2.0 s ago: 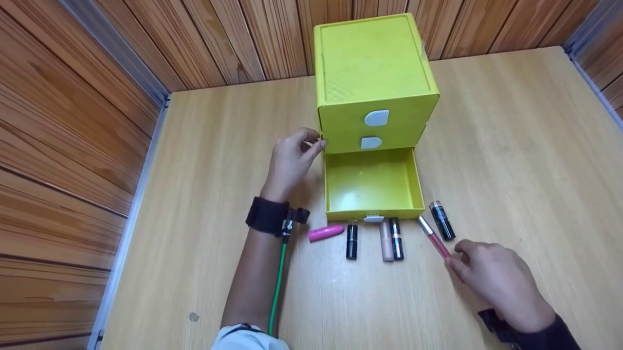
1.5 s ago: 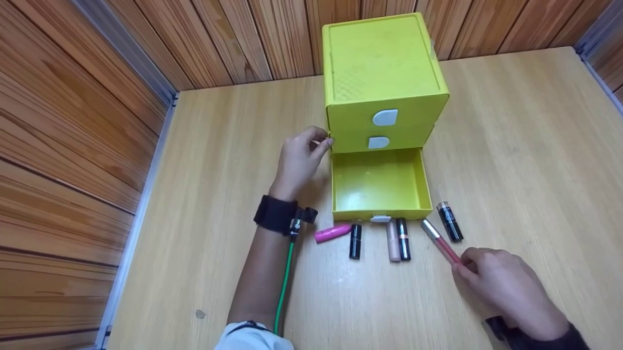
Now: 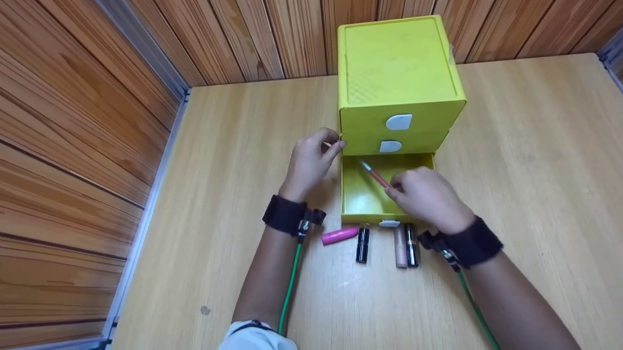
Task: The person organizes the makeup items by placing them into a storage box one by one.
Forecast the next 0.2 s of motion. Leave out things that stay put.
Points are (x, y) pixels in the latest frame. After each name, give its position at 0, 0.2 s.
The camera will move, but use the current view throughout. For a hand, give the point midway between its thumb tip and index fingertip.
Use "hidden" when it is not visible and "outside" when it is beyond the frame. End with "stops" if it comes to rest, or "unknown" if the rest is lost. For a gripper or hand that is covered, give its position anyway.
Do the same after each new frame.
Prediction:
red lip gloss with silver cap: (381, 181) (368, 182)

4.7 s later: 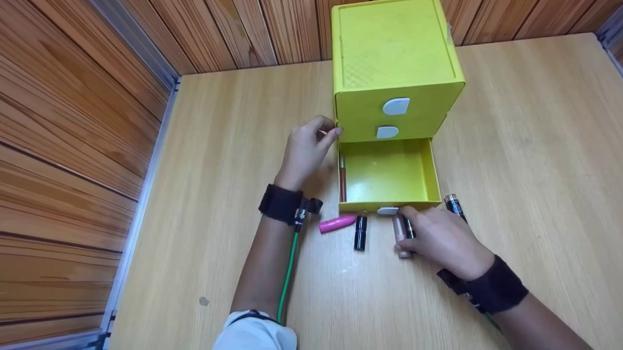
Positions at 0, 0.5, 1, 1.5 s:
nude beige lipstick tube: (401, 236) (398, 237) (397, 238) (397, 223)
right hand: (403, 233) (399, 246) (395, 241) (395, 221)

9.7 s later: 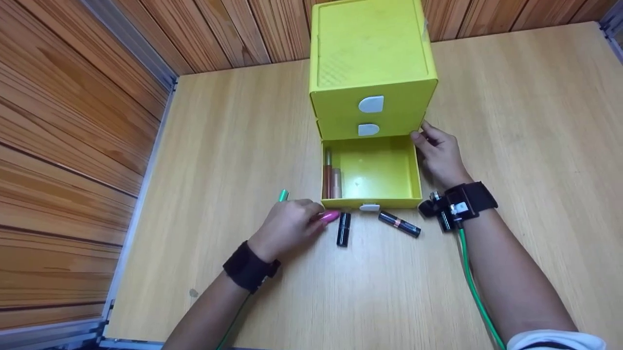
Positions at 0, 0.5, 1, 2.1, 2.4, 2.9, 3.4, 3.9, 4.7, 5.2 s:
pink lip balm tube: (324, 219) (327, 220) (331, 211) (353, 167) (354, 170) (352, 172) (350, 179) (348, 182) stops
left hand: (330, 219) (335, 221) (344, 210) (363, 167) (362, 169) (359, 175) (356, 186) (355, 189) (331, 171) (308, 187)

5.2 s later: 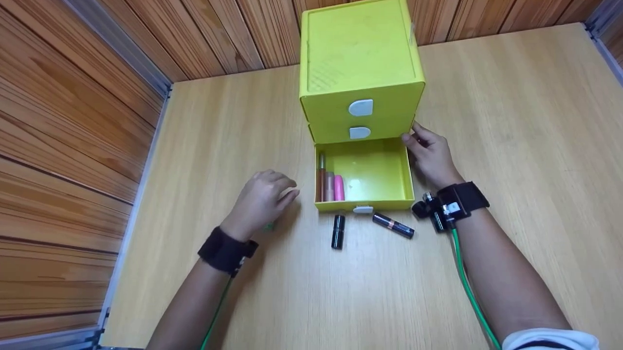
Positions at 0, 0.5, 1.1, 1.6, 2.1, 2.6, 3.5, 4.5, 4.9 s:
green lip balm tube: (272, 226) (274, 212) (279, 207) (286, 196) (296, 195) (307, 183) (347, 172) (353, 176) (352, 180)
left hand: (301, 190) (283, 201) (285, 207) (291, 191) (306, 190) (316, 176) (356, 163) (365, 167) (363, 169)

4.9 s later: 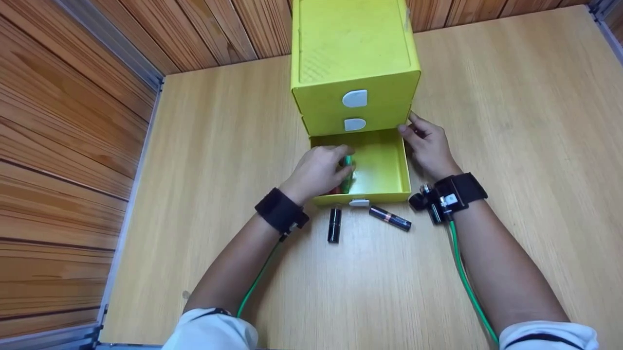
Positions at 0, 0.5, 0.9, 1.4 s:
left hand: (359, 161) (355, 165) (355, 170) (354, 174)

